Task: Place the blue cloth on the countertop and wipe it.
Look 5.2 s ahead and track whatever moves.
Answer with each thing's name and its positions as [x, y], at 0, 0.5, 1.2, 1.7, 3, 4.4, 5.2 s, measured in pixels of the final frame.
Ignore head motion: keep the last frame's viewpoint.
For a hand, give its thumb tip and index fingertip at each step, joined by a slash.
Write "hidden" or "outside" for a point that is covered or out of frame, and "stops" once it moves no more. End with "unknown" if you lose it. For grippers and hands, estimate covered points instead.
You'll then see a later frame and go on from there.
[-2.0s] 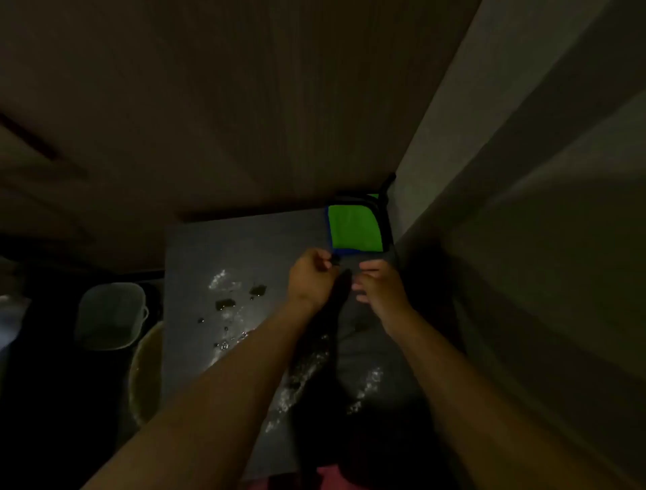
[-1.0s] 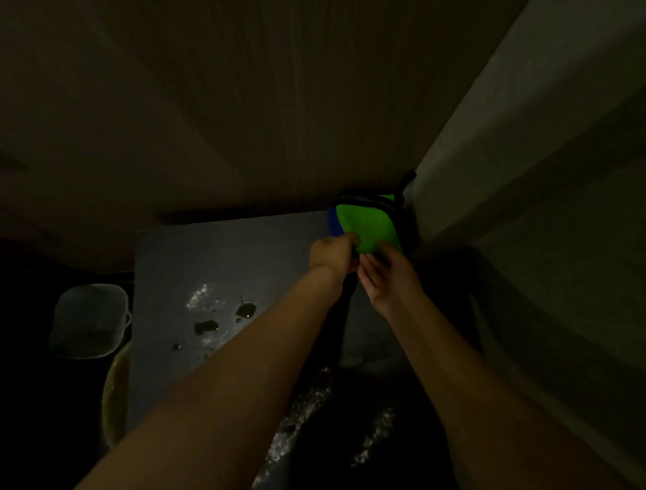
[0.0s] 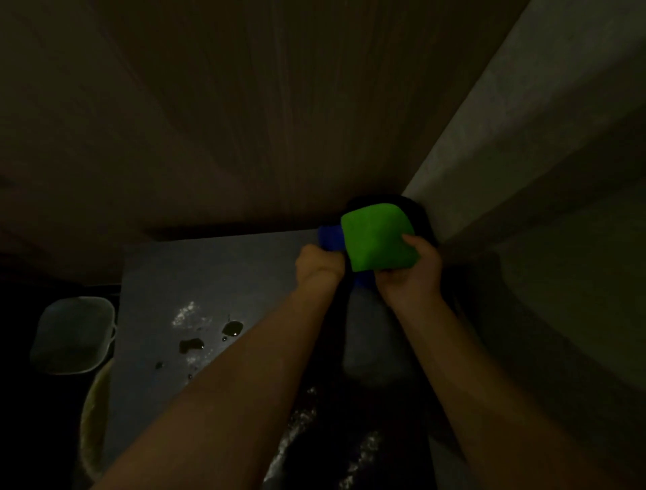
green folded cloth: [380, 235] [358, 232] [354, 260] stops
blue folded cloth: [337, 245] [294, 262] [261, 267] [245, 260] [75, 276] [167, 322] [254, 326]
left hand: [333, 254]/[324, 260] [284, 257]/[279, 271] [246, 266]/[234, 257] [262, 281]/[264, 243] [144, 286]/[151, 244] [219, 335]/[222, 282] [270, 322]/[276, 282]
right hand: [395, 237]/[389, 224] [376, 234]/[369, 223] [381, 274]/[399, 276] [284, 291]/[284, 279] [168, 291]/[159, 245] [235, 324]/[225, 282] [291, 321]/[281, 286]

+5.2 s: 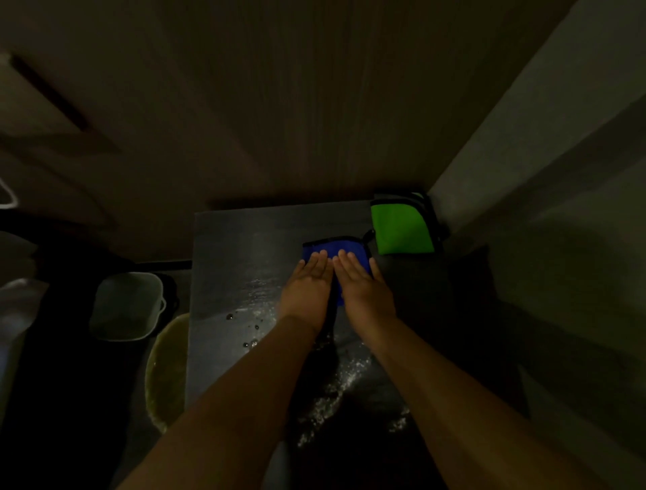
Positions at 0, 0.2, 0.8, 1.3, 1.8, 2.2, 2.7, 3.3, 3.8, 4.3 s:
blue folded cloth: [336, 265] [338, 269] [354, 287] [392, 282] [418, 284] [420, 285] [438, 315] [439, 326] [412, 328] [370, 331]
left hand: [327, 280]/[333, 245] [330, 287]/[335, 250] [350, 308]/[353, 269] [388, 305]/[390, 267] [411, 301]/[418, 263] [412, 304]/[420, 267] [431, 342]/[433, 311] [431, 342]/[438, 304] [402, 347]/[411, 306] [356, 358]/[365, 312]
right hand: [345, 281]/[335, 250] [348, 285]/[337, 254] [366, 308]/[356, 271] [403, 303]/[392, 267] [426, 304]/[421, 266] [429, 307]/[424, 268] [445, 337]/[442, 297] [448, 346]/[443, 306] [422, 349]/[416, 306] [374, 352]/[372, 309]

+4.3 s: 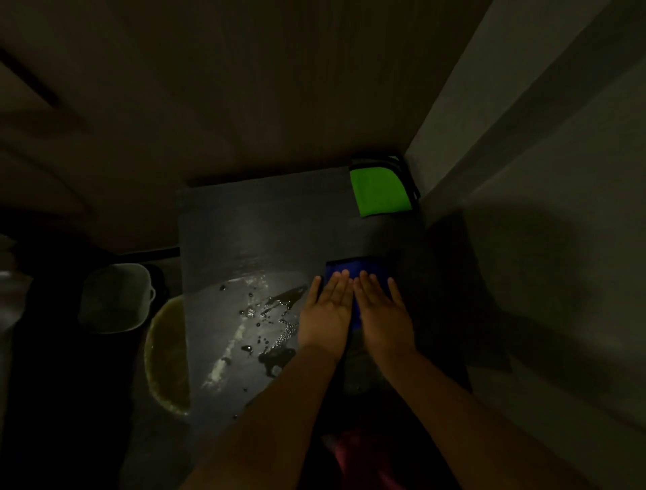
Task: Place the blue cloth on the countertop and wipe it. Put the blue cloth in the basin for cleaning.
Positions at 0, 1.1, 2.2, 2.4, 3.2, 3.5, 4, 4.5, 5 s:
blue folded cloth: [357, 287] [251, 299] [228, 307] [218, 307] [167, 317] [150, 322] [124, 335] [119, 346] [101, 348]
left hand: [346, 313]/[352, 270] [245, 329]/[247, 288] [194, 317]/[185, 325] [193, 317]/[184, 326] [136, 320]/[142, 312] [122, 326]/[131, 319] [92, 335]/[96, 328] [97, 336]/[88, 353] [73, 358]/[76, 355]
right hand: [362, 305]/[358, 266] [255, 316]/[253, 280] [244, 343]/[243, 321] [230, 346]/[229, 323] [172, 327]/[166, 298] [158, 319]/[154, 286] [122, 321]/[131, 309] [116, 336]/[120, 333] [119, 351]/[100, 313]

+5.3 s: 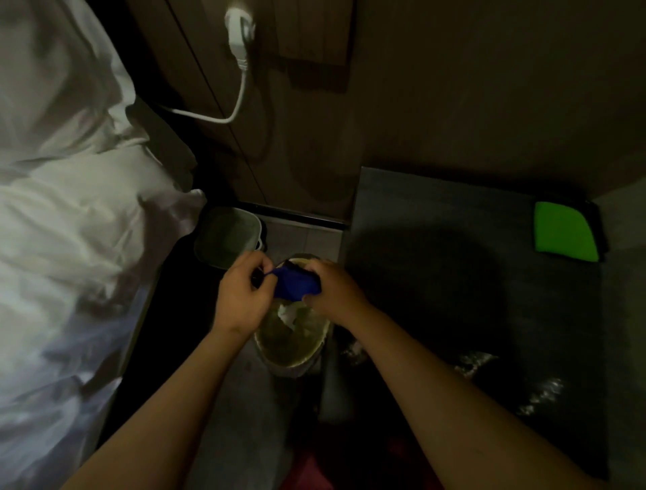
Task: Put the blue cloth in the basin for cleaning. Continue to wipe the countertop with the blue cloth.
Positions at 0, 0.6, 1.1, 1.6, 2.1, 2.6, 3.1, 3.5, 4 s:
blue folded cloth: [295, 282] [311, 298] [442, 328] [560, 336] [510, 297] [573, 329] [595, 374] [595, 411] [596, 432]
left hand: [271, 275]/[270, 277] [281, 271]/[283, 274] [415, 299]/[421, 303] [527, 315]/[528, 315] [491, 316]/[498, 284] [567, 342]/[573, 303] [590, 384]/[596, 348] [588, 425]/[596, 383] [584, 440]/[595, 403]
right hand: [304, 292]/[302, 271] [319, 301]/[322, 295] [467, 320]/[459, 312] [582, 335]/[589, 304] [505, 315]/[498, 282] [557, 348]/[558, 310] [579, 394]/[582, 353] [569, 434]/[582, 388] [579, 454]/[581, 405]

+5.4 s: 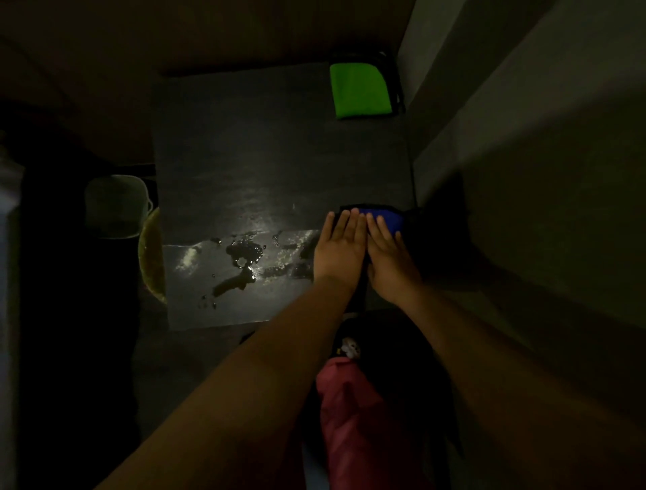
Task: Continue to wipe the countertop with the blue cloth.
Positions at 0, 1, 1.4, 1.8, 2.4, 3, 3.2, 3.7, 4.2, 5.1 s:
blue folded cloth: [371, 232] [246, 253] [201, 261] [205, 256] [176, 257] [97, 232] [83, 228] [82, 220] [126, 185] [189, 232]
left hand: [361, 242]/[363, 207] [231, 269]/[226, 227] [198, 283]/[179, 238] [193, 282]/[192, 265] [157, 287]/[174, 284] [83, 237]/[88, 230] [73, 235]/[69, 226] [74, 229]/[70, 216] [107, 223]/[118, 214] [183, 273]/[187, 242]
right hand: [369, 259]/[364, 217] [249, 276]/[238, 236] [207, 282]/[197, 240] [221, 281]/[215, 254] [194, 277]/[189, 265] [99, 225]/[100, 211] [90, 220]/[87, 207] [86, 210]/[87, 202] [142, 201]/[137, 195] [196, 258]/[186, 221]

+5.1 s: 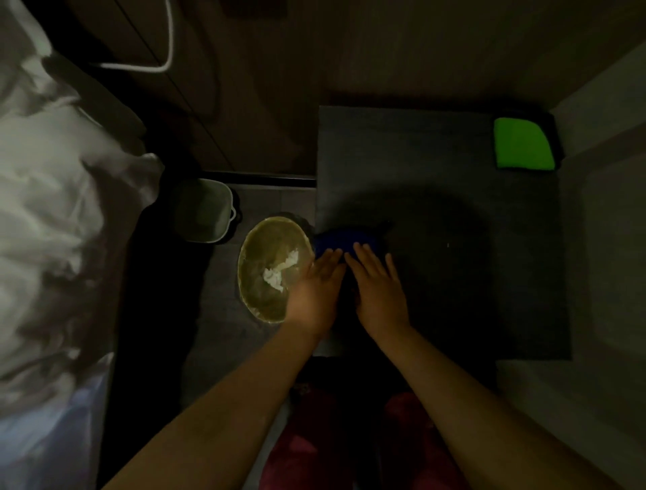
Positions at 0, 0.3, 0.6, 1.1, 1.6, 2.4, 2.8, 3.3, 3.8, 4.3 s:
blue folded cloth: [347, 257] [347, 274] [344, 297] [342, 317] [425, 321] [429, 252] [356, 298] [332, 248] [409, 242] [481, 194]
left hand: [333, 296]/[341, 266] [336, 311]/[343, 277] [335, 330]/[342, 291] [329, 358]/[339, 318] [417, 342]/[431, 307] [422, 277]/[422, 237] [345, 332]/[351, 289] [324, 266]/[335, 232] [403, 263]/[416, 229] [476, 221]/[486, 192]
right hand: [354, 283]/[349, 246] [345, 298]/[354, 258] [346, 319]/[350, 279] [348, 374]/[350, 327] [423, 364]/[429, 321] [438, 269]/[430, 234] [356, 324]/[358, 282] [335, 264]/[336, 230] [408, 261]/[415, 231] [480, 221]/[479, 190]

